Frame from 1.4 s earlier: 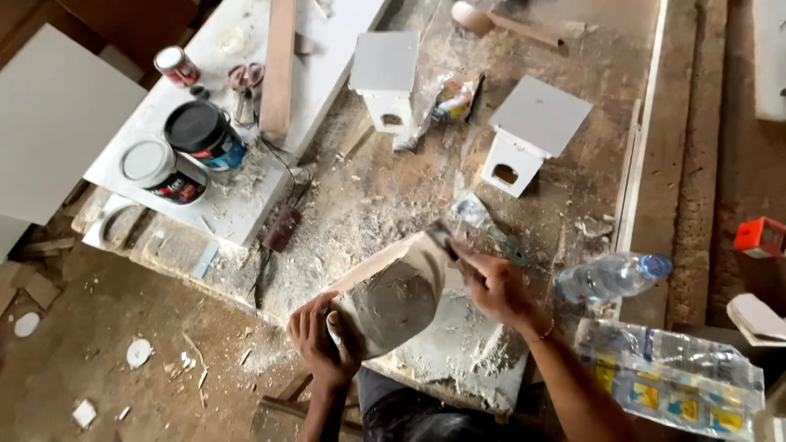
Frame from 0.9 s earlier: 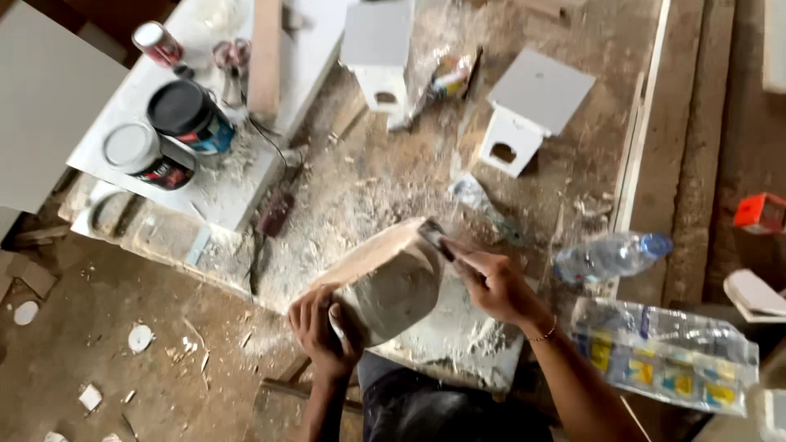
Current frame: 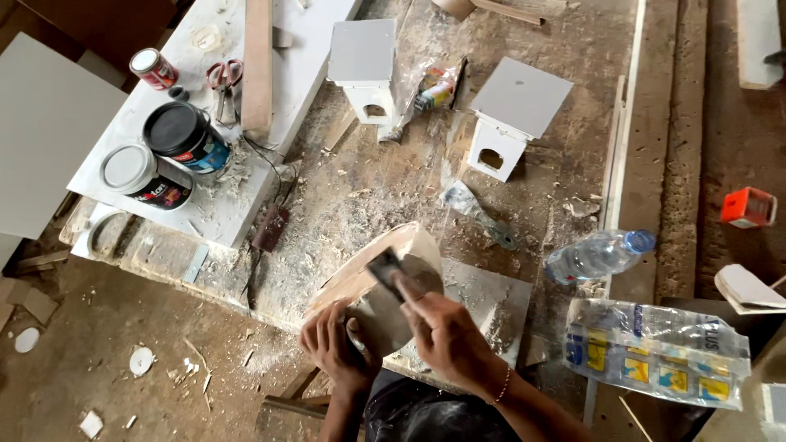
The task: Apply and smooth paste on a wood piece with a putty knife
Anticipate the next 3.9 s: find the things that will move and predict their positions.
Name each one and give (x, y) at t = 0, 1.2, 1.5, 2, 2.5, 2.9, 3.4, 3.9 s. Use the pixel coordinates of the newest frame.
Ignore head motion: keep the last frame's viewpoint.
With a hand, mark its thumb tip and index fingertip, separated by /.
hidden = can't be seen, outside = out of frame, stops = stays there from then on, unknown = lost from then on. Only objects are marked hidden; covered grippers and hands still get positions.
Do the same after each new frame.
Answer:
dome-shaped wood piece coated with paste: (378, 289) (373, 287) (373, 286) (384, 261) (396, 252) (380, 260) (376, 262) (372, 268)
putty knife with orange-tipped handle: (403, 287) (396, 318) (414, 284) (461, 299) (480, 287) (423, 255) (426, 277) (460, 284)
left hand: (352, 322)/(348, 303) (341, 330)/(337, 311) (350, 326)/(344, 307) (344, 276)/(329, 261) (366, 256)/(348, 245) (342, 270)/(332, 262) (327, 283)/(325, 268) (323, 287)/(321, 272)
right hand: (409, 311)/(401, 273) (408, 340)/(392, 301) (415, 306)/(412, 267) (467, 305)/(459, 274) (477, 304)/(475, 267) (425, 281)/(429, 244) (436, 289)/(415, 287) (476, 272)/(458, 295)

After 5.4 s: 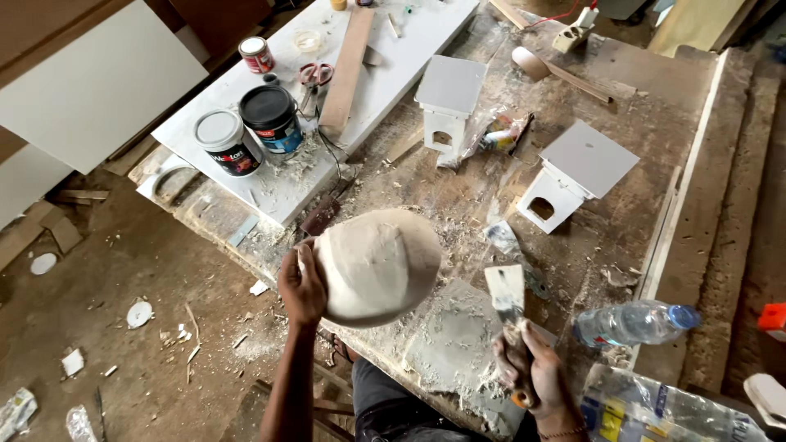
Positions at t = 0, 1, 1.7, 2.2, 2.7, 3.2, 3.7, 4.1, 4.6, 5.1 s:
dome-shaped wood piece coated with paste: (375, 266) (373, 256) (382, 263) (390, 269) (420, 291) (431, 290) (429, 293) (436, 294) (443, 292) (440, 289)
putty knife with orange-tipped handle: (513, 329) (441, 320) (456, 254) (463, 318) (484, 299) (428, 328) (467, 304) (494, 294) (478, 300) (467, 329)
left hand: (305, 250)/(316, 242) (305, 239)/(319, 250) (315, 249)/(318, 278) (326, 257)/(326, 286) (372, 288)/(371, 283) (398, 305)/(392, 290) (419, 310)/(418, 295) (427, 304)/(431, 294) (436, 309)/(438, 298) (416, 300)/(415, 297)
right hand: (524, 329)/(501, 316) (453, 340)/(438, 318) (461, 268)/(452, 248) (473, 344)/(461, 318) (484, 326)/(488, 290) (446, 369)/(432, 331) (474, 344)/(474, 302) (501, 336)/(504, 295) (477, 350)/(480, 303) (468, 377)/(478, 330)

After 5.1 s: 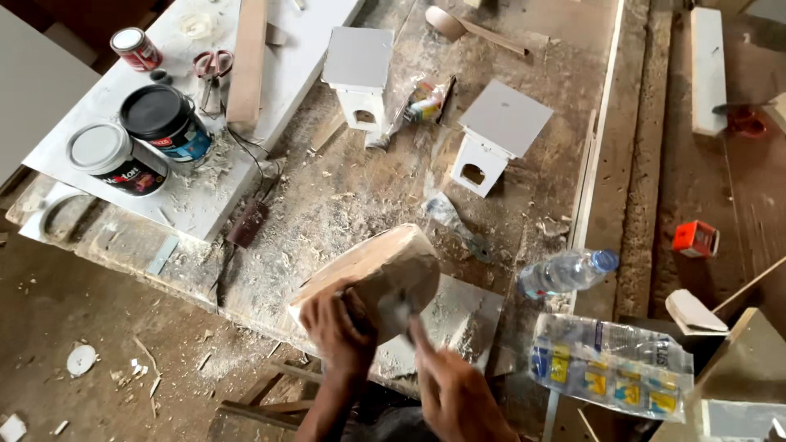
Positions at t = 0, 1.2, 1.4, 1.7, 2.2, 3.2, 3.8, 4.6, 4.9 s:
dome-shaped wood piece coated with paste: (375, 280) (281, 304) (265, 305) (241, 296) (255, 302) (261, 302) (259, 295) (262, 296) (269, 298)
putty knife with orange-tipped handle: (407, 317) (388, 319) (370, 315) (383, 300) (365, 297) (329, 318) (289, 319) (288, 328) (319, 345)
left hand: (351, 297)/(351, 293) (198, 270)/(219, 272) (191, 265)/(209, 269) (196, 354)/(205, 266) (166, 294)/(219, 298) (185, 284)/(223, 295) (183, 281)/(227, 294) (195, 261)/(237, 283) (200, 263)/(235, 285)
right hand: (414, 364)/(417, 315) (381, 312)/(373, 305) (364, 310)/(351, 322) (379, 302)/(365, 313) (359, 332)/(381, 288) (325, 360)/(335, 311) (289, 363)/(283, 316) (292, 364)/(289, 323) (324, 385)/(318, 344)

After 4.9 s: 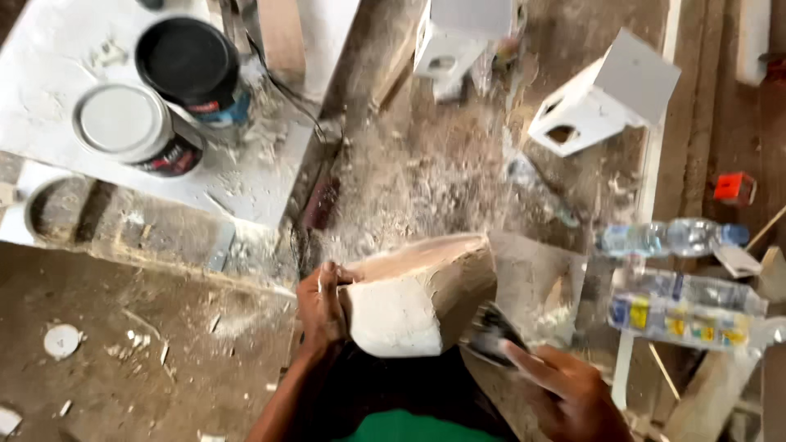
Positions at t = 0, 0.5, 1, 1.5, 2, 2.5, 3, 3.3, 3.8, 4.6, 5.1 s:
dome-shaped wood piece coated with paste: (415, 295) (408, 295) (408, 298) (410, 288) (413, 292) (410, 288) (405, 290) (410, 289) (431, 283) (481, 241) (476, 237)
putty knife with orange-tipped handle: (501, 344) (460, 322) (479, 331) (487, 358) (511, 275) (487, 268) (460, 306) (468, 288) (551, 290) (584, 250) (507, 256)
left hand: (329, 265)/(358, 280) (329, 268)/(362, 281) (320, 279)/(351, 289) (318, 281)/(349, 294) (323, 284)/(356, 294) (324, 278)/(356, 291) (319, 282)/(350, 294) (324, 287)/(354, 297) (341, 254)/(370, 277) (477, 309)/(433, 245) (471, 299)/(428, 242)
right hand: (518, 382)/(508, 346) (474, 357)/(463, 320) (484, 367)/(485, 330) (506, 413)/(515, 371) (523, 320)/(521, 275) (500, 300)/(495, 263) (468, 353)/(471, 306) (483, 332)/(477, 285) (544, 318)/(564, 289) (569, 284)/(593, 249) (521, 308)/(515, 259)

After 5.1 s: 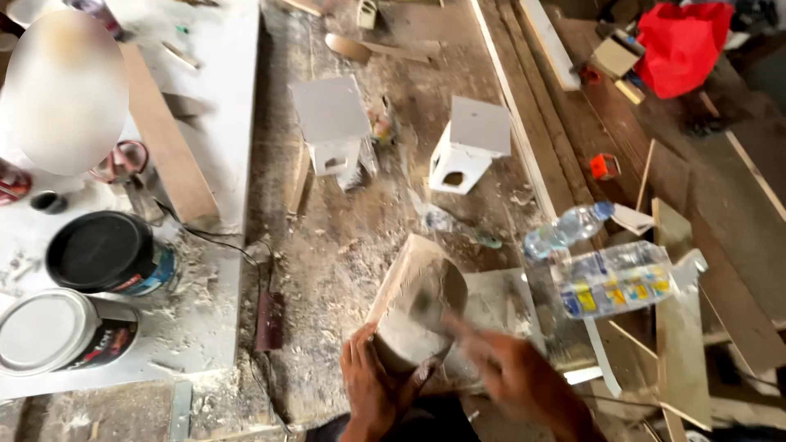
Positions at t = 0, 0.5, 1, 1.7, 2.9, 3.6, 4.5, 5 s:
dome-shaped wood piece coated with paste: (416, 304) (416, 306) (412, 304) (410, 307) (406, 307) (398, 307) (391, 305) (315, 290)
putty knife with orange-tipped handle: (440, 314) (437, 320) (413, 311) (438, 303) (421, 354) (456, 308) (414, 315) (483, 292)
left hand: (434, 362)/(377, 326) (436, 367)/(379, 328) (431, 368)/(377, 326) (426, 367)/(374, 328) (407, 370)/(358, 326) (406, 370)/(349, 328) (398, 364)/(346, 327) (272, 315)/(268, 321)
right hand: (470, 355)/(447, 314) (461, 357)/(443, 308) (444, 345)/(420, 307) (464, 329)/(438, 308) (445, 376)/(420, 346) (465, 326)/(448, 292) (438, 348)/(421, 310) (507, 295)/(471, 297)

